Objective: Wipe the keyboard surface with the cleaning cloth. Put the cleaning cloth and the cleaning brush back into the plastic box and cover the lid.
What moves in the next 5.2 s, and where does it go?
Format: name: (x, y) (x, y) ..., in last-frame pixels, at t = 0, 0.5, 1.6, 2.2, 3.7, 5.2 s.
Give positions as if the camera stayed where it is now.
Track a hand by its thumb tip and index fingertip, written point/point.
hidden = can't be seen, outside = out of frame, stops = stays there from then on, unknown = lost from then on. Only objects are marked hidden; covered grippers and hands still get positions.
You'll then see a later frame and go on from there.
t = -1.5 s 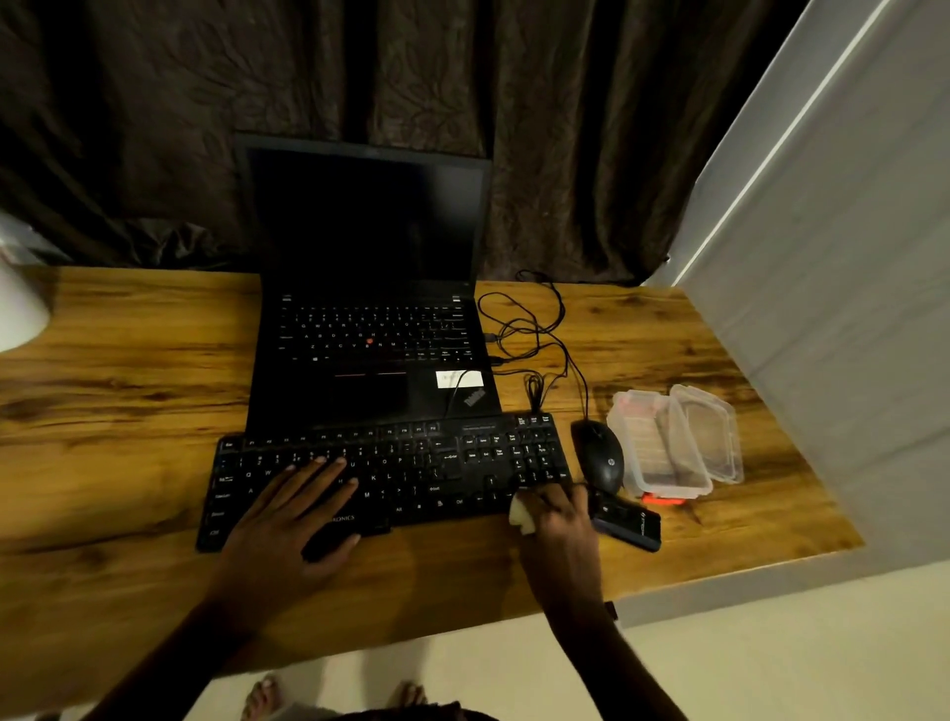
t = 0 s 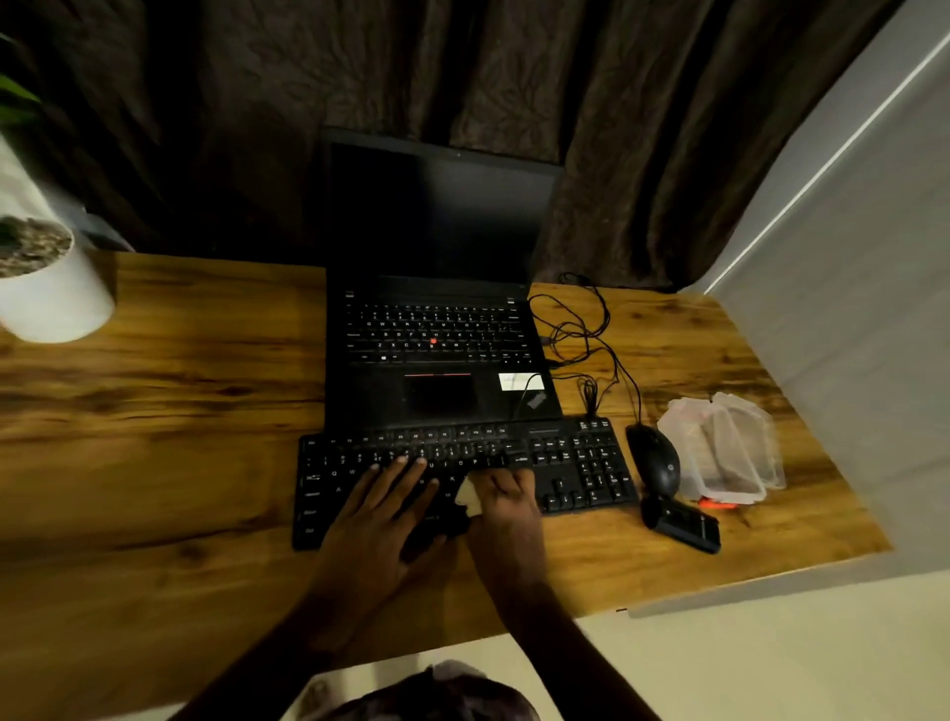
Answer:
yellow cleaning cloth: (469, 497) (414, 518) (718, 434) (820, 426) (858, 451) (858, 451)
black cleaning brush: (681, 523) (681, 523) (681, 523) (681, 523) (683, 521) (713, 450)
left hand: (442, 532)/(427, 487) (434, 530)/(421, 467) (587, 407)/(585, 416) (713, 435)/(714, 424) (679, 433)/(673, 428) (740, 492)/(703, 437)
right hand: (479, 502)/(468, 480) (438, 521)/(426, 491) (612, 449)/(605, 422) (736, 434)/(736, 416) (708, 497)/(688, 484) (711, 445)/(719, 429)

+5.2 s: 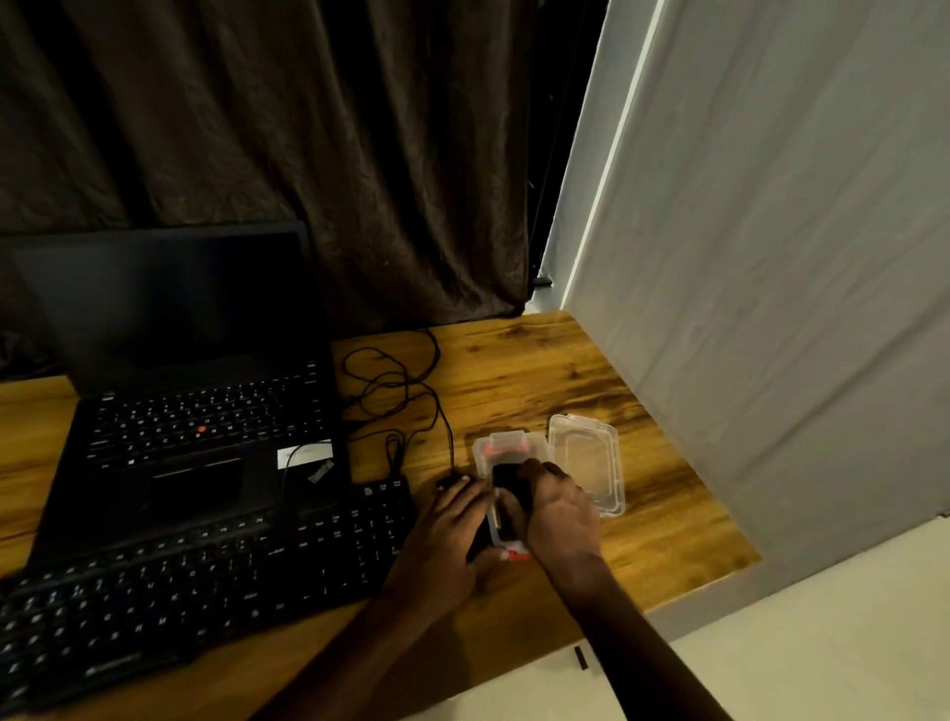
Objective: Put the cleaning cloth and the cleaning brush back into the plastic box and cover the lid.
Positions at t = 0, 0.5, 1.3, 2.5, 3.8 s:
clear plastic lid: (588, 462) (584, 460) (538, 471) (523, 491) (524, 489)
left hand: (513, 542)/(494, 479) (506, 539)/(503, 506) (502, 537)/(485, 470) (530, 513)/(517, 436) (518, 497)/(490, 412)
right hand: (504, 485)/(523, 463) (583, 509)/(613, 479) (499, 509)/(508, 466) (540, 561)/(550, 519) (517, 553)/(542, 521)

